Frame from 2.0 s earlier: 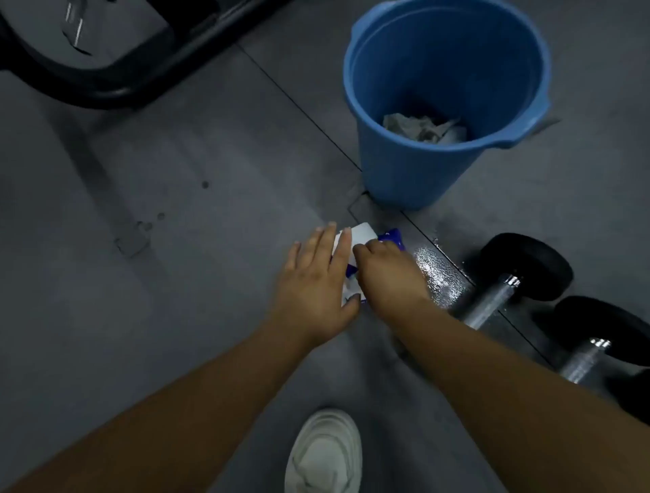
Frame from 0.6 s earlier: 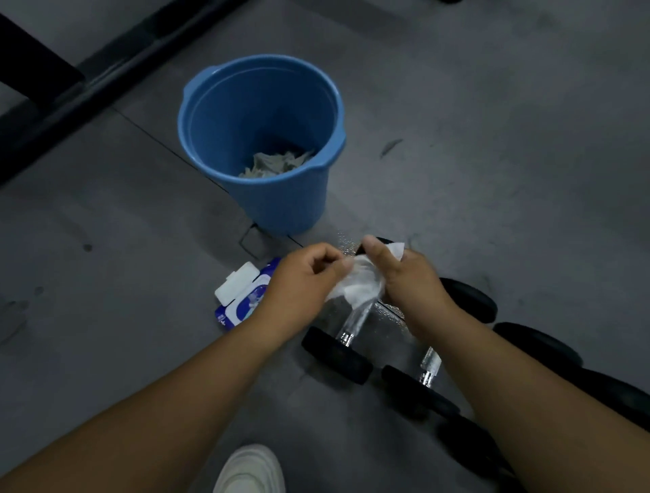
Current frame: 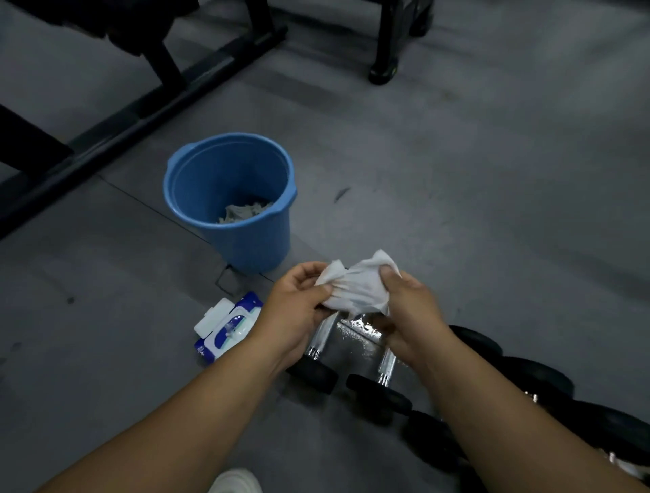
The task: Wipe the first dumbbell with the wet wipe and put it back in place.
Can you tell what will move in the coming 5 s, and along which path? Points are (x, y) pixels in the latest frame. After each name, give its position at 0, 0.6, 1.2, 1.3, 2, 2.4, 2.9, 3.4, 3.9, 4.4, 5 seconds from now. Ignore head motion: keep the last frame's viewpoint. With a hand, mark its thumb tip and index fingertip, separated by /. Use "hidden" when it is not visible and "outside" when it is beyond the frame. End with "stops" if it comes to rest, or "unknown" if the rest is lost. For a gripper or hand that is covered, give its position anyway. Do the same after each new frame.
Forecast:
white wet wipe: (357, 285) (389, 296) (310, 323) (302, 325) (292, 372) (284, 412) outside outside outside outside outside
black dumbbell with chrome handle: (322, 335) (322, 335) (325, 326) (325, 328) (311, 337) (323, 402) outside outside outside outside outside
left hand: (330, 286)/(332, 272) (345, 384)/(328, 343) (338, 395)/(297, 338) (337, 396)/(299, 339) (297, 400)/(278, 346) outside/(264, 409) outside outside outside outside outside
right hand: (380, 267)/(365, 269) (406, 278)/(392, 282) (321, 322)/(311, 313) (318, 337)/(311, 327) (298, 348)/(294, 346) (300, 404)/(295, 397) outside outside outside outside outside

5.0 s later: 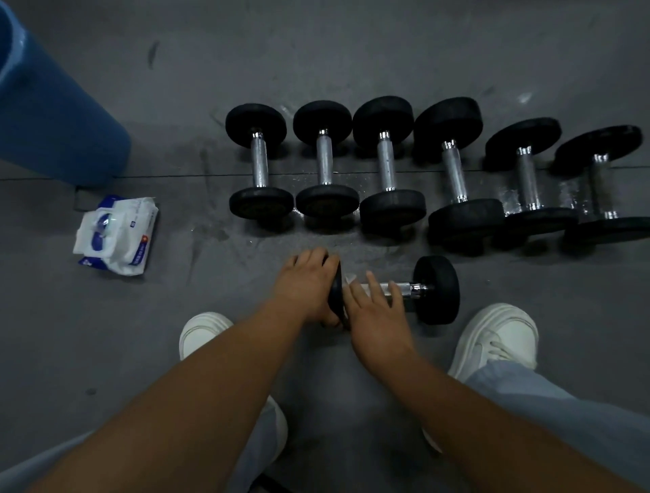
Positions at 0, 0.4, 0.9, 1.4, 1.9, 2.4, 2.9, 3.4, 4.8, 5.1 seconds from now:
white wet wipe: (350, 282) (351, 281) (349, 266) (350, 272) (351, 266) (350, 264) (349, 269) (352, 301) hidden (347, 263)
right hand: (350, 315)/(347, 276) (351, 316)/(348, 277) (338, 298)/(347, 258) (345, 318)/(349, 276) (341, 299)/(349, 257) (343, 305)/(349, 262) (345, 292)/(348, 272) (342, 301)/(337, 292) (342, 294)/(348, 256) (343, 292)/(348, 263)

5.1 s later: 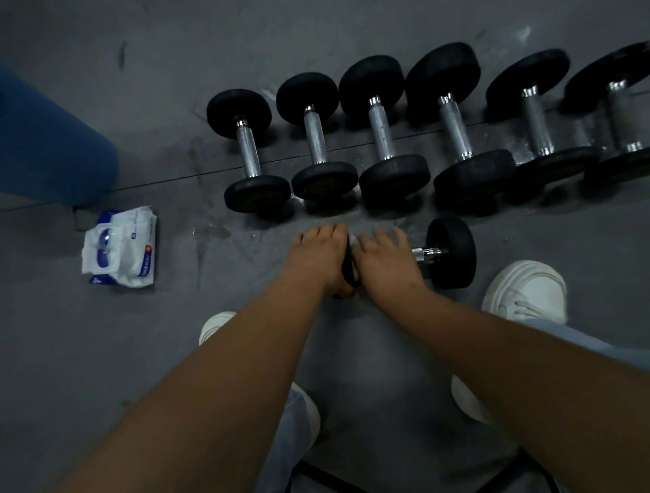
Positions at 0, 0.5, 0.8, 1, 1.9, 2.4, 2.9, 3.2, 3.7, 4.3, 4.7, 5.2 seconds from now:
white wet wipe: (354, 243) (363, 276) (362, 275) (359, 243) (361, 247) (360, 279) (357, 240) (358, 248) (396, 250) (426, 239) (424, 245) (414, 251)
right hand: (355, 273)/(356, 243) (352, 273)/(344, 273) (352, 276)/(341, 272) (361, 259)/(352, 244) (360, 284)/(354, 237) (351, 287)/(348, 275) (357, 268)/(354, 236) (362, 279)/(353, 238) (399, 297)/(390, 242) (414, 290)/(425, 238) (412, 302)/(421, 245) (413, 266)/(416, 256)

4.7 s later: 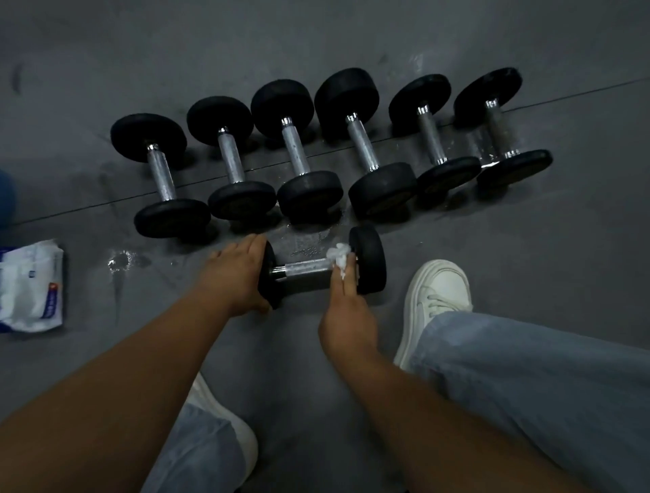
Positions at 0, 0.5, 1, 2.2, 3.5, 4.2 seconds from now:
white wet wipe: (339, 256) (331, 263) (345, 271) (338, 271) stops
right hand: (334, 312)/(336, 256) (331, 277)/(333, 267) (342, 268)/(330, 266) (341, 250)/(330, 260) (335, 265)/(328, 264) (343, 252)/(332, 258)

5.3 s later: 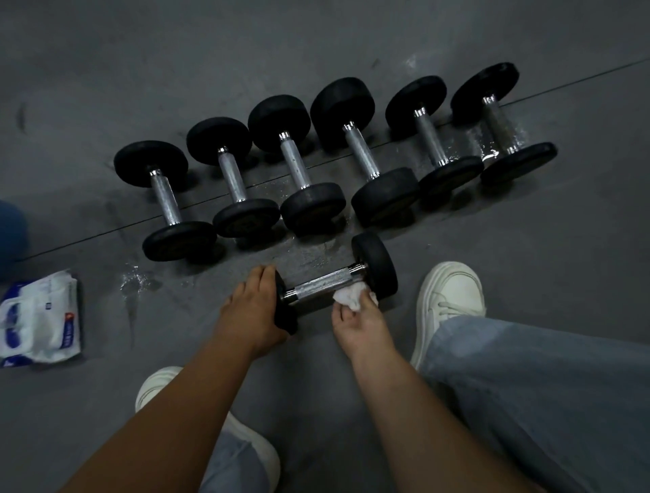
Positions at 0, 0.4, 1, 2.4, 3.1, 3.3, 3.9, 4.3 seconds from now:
white wet wipe: (351, 296) (350, 290) (349, 285) (343, 261) (349, 275) (360, 307) (357, 293) (348, 272)
black dumbbell with chrome handle: (323, 284) (323, 282) (321, 281) (323, 285) (328, 289) (333, 294) (334, 296) (328, 286)
left hand: (291, 337)/(271, 262) (290, 335)/(271, 263) (292, 335)/(270, 262) (285, 334)/(275, 269) (295, 341)/(285, 268) (303, 348)/(287, 288) (309, 355)/(286, 282) (313, 351)/(283, 272)
right hand: (355, 287)/(356, 286) (352, 285)/(351, 277) (350, 281)/(349, 271) (350, 306)/(344, 266) (349, 306)/(341, 286) (366, 308)/(363, 305) (350, 286)/(349, 288) (355, 256)/(348, 261)

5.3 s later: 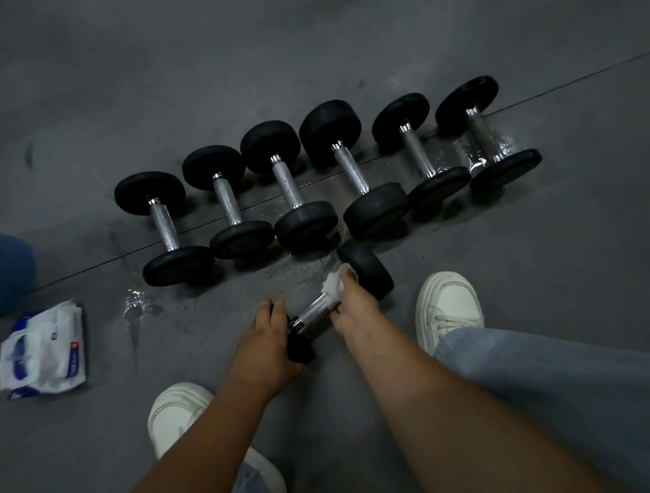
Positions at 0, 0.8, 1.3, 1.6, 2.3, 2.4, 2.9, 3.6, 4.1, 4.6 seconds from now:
white wet wipe: (334, 285) (347, 292) (347, 304) (315, 271) (299, 298) (307, 294) (295, 293) (319, 292) (323, 287) (316, 283)
left hand: (307, 368)/(280, 293) (306, 369)/(282, 293) (303, 369)/(280, 291) (295, 362)/(277, 283) (295, 357)/(265, 282) (296, 359)/(267, 282) (298, 353)/(272, 291) (298, 351)/(270, 283) stops
right hand: (342, 264)/(332, 277) (343, 298)/(329, 291) (352, 314)/(346, 298) (325, 312)/(309, 283) (323, 320)/(309, 315) (320, 323)/(310, 314) (309, 318)/(302, 306) (326, 298)/(319, 281) (326, 296)/(318, 282) (323, 297)/(309, 277)

